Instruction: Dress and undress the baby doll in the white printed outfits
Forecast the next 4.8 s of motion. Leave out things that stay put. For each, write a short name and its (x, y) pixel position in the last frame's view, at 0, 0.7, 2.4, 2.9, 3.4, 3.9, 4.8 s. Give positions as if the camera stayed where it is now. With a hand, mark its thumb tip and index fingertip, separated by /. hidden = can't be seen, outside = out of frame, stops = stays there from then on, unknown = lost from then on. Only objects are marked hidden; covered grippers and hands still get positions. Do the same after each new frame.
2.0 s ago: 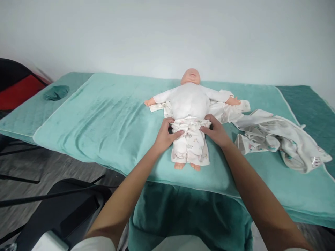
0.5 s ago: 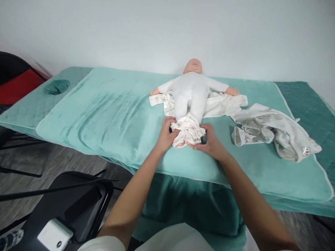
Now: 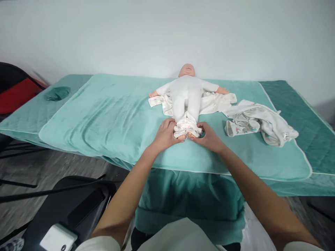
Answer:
baby doll with white cloth body: (187, 89) (187, 89) (186, 91) (131, 77) (128, 86) stops
white baby pants with faint print: (187, 128) (184, 145) (171, 152) (171, 152) (171, 152) (167, 139) (142, 130)
white baby shirt with faint print: (211, 103) (211, 103) (211, 103) (211, 103) (211, 103) (186, 104) (106, 120)
left hand: (184, 142)/(178, 127) (168, 141)/(173, 132) (181, 96)/(182, 98) (124, 80)/(128, 85) unknown

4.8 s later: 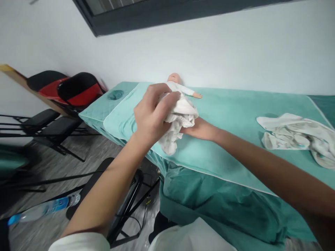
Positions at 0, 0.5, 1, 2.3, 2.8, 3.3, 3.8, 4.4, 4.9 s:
white baby pants with faint print: (172, 129) (127, 142) (131, 175) hidden hidden (150, 165) stops
white baby shirt with faint print: (182, 112) (119, 140) (133, 171) hidden hidden (146, 167) stops
white baby shirt with teal print: (291, 132) (291, 132) (291, 132) (291, 132) (291, 132) (291, 132) (274, 119) (240, 112) (238, 115)
white baby pants with teal print: (320, 143) (320, 143) (320, 143) (320, 143) (320, 143) (320, 143) (306, 155) (259, 136) (262, 135)
right hand: (176, 131)/(172, 120) (136, 152)/(134, 144) (190, 168)/(188, 168) unknown

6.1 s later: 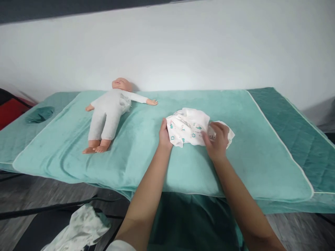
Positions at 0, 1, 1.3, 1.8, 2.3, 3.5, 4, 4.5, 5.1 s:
white baby shirt with teal print: (187, 127) (201, 142) (194, 145) (188, 133) (133, 104) (169, 141) (170, 129) (171, 133) (180, 166)
white baby pants with teal print: (222, 134) (218, 135) (220, 144) (216, 134) (199, 136) (263, 122) (276, 156) (269, 148) (275, 155)
left hand: (166, 116)/(175, 118) (190, 126)/(187, 117) (182, 122)/(180, 123) (138, 101)/(138, 106) (10, 59)/(48, 67) (158, 123)/(167, 126) (154, 104)/(145, 104) (160, 114)/(170, 118) (193, 156)/(170, 145)
right hand: (202, 133)/(207, 126) (217, 148)/(212, 145) (198, 154)/(189, 151) (244, 153)/(242, 156) (217, 137)/(219, 128) (314, 108)/(327, 118) (243, 148)/(247, 138) (254, 137)/(260, 131) (208, 193)/(192, 170)

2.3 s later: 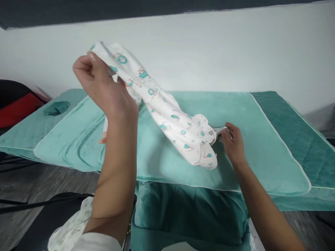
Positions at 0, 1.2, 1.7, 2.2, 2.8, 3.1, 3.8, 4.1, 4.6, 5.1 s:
white baby shirt with teal print: (152, 98) (178, 136) (189, 124) (188, 130) (208, 171) (202, 145) (216, 128) (208, 132) (210, 128) (189, 131)
white baby pants with teal print: (204, 132) (264, 119) (276, 153) (269, 146) (275, 151) stops
left hand: (77, 57)/(98, 64) (170, 116)/(178, 119) (177, 95)/(171, 94) (179, 104)/(186, 109) (211, 129)/(191, 125) (197, 100)/(198, 99) (184, 102)/(192, 94) (186, 103)/(189, 102) (160, 121)/(160, 119) (163, 113)/(161, 108)
right hand: (221, 132)/(224, 124) (308, 106)/(318, 114) (245, 144)/(249, 136) (256, 134)/(261, 130) (219, 160)/(204, 148) (208, 110)/(215, 115) (238, 104)/(233, 102) (237, 112)/(230, 107) (258, 113)/(248, 103) (219, 116)/(217, 111)

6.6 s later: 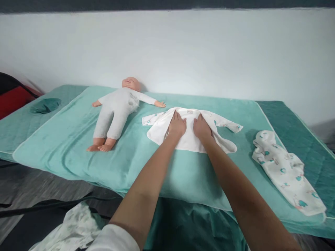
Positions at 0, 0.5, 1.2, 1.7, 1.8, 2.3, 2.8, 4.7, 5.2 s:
baby doll with white cloth body: (120, 101) (120, 101) (120, 101) (120, 101) (120, 101) (120, 101) (120, 101) (120, 102) (170, 105)
white baby shirt with teal print: (189, 130) (190, 130) (191, 131) (190, 132) (190, 131) (189, 130) (189, 131) (212, 139) (212, 139)
left hand: (185, 119)/(178, 113) (186, 132)/(182, 128) (179, 138)/(178, 139) (153, 126)/(150, 120) (153, 125)/(150, 119) (149, 124)/(144, 118) (147, 125)/(147, 122) (106, 104)/(112, 109) (158, 109)/(164, 112)
right hand: (196, 119)/(202, 114) (192, 130)/(196, 122) (199, 154)/(195, 144) (233, 129)/(234, 122) (234, 127)/(232, 124) (242, 127)/(236, 121) (241, 124)/(240, 124) unknown

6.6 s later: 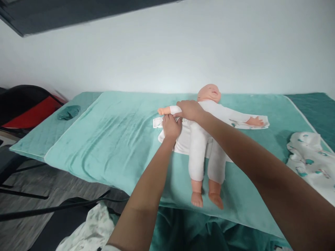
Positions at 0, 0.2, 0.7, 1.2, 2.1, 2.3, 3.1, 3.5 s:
baby doll with white cloth body: (209, 120) (210, 120) (213, 121) (213, 120) (209, 121) (207, 121) (204, 126) (204, 124)
left hand: (180, 119)/(175, 117) (174, 118)/(174, 119) (169, 116)/(168, 120) (178, 117)/(176, 121) (182, 115)/(180, 118) (187, 110)/(185, 113) (213, 105)/(206, 111) (206, 105)/(208, 103)
right hand: (174, 114)/(179, 109) (173, 115)/(180, 114) (182, 118)/(186, 113) (178, 117)/(185, 117) (228, 111)/(229, 113) (226, 111)/(226, 108) (214, 117)/(214, 111) (215, 119)/(215, 111)

